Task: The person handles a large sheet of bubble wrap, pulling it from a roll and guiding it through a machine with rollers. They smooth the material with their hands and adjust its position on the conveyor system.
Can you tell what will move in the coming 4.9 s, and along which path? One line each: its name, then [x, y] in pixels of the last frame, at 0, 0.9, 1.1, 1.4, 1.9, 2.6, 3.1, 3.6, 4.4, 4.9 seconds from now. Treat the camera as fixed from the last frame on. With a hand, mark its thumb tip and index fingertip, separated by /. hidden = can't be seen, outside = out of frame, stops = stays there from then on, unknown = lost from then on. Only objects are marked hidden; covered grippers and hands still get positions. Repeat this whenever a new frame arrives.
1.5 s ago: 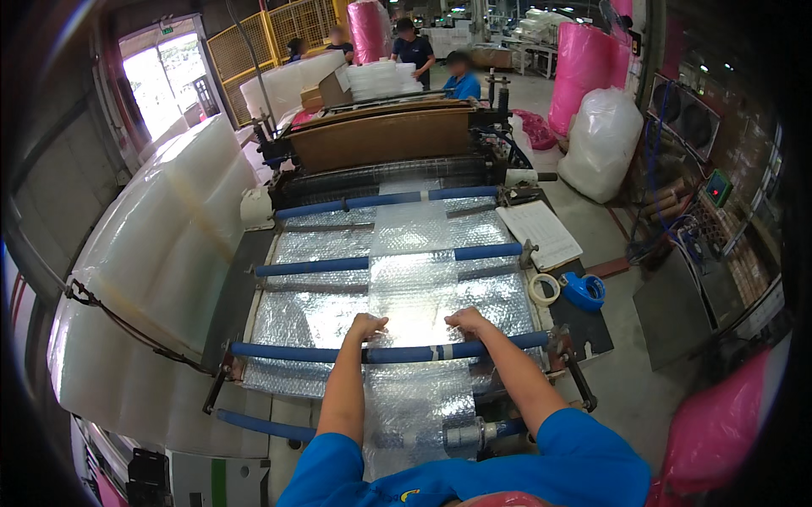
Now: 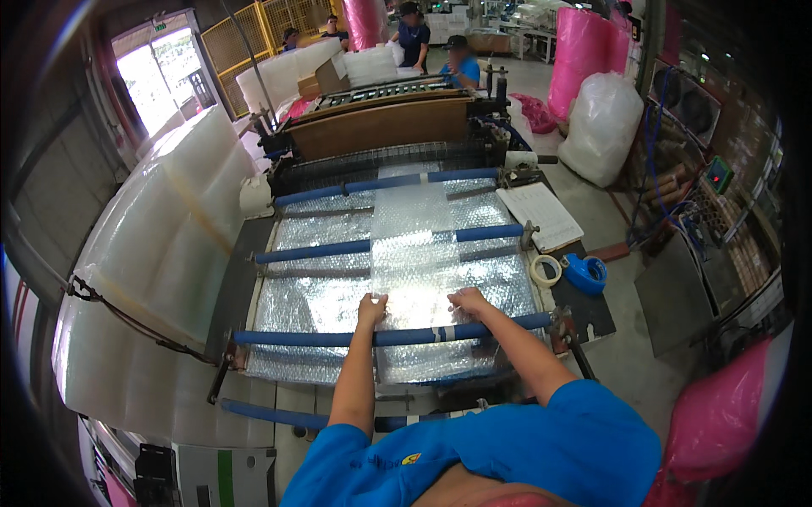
clear bubble wrap sheet: [417, 279] [416, 279] [412, 279] [414, 274] [412, 273] [420, 256] [414, 269] [418, 269] [415, 276] [425, 327]
left hand: [386, 296]/[378, 298] [386, 296]/[378, 297] [385, 295]/[376, 297] [386, 292]/[372, 293] [372, 283]/[358, 285] [382, 264]/[379, 275] [367, 308]/[356, 312] [384, 252]/[373, 260] [378, 273]/[369, 287] [382, 322]/[376, 329]
right hand: [448, 298]/[453, 304] [447, 298]/[452, 304] [447, 295]/[454, 291] [446, 288]/[460, 275] [444, 284]/[447, 286] [458, 259]/[460, 264] [467, 285]/[464, 299] [456, 254]/[460, 265] [443, 268]/[447, 278] [457, 306]/[467, 315]

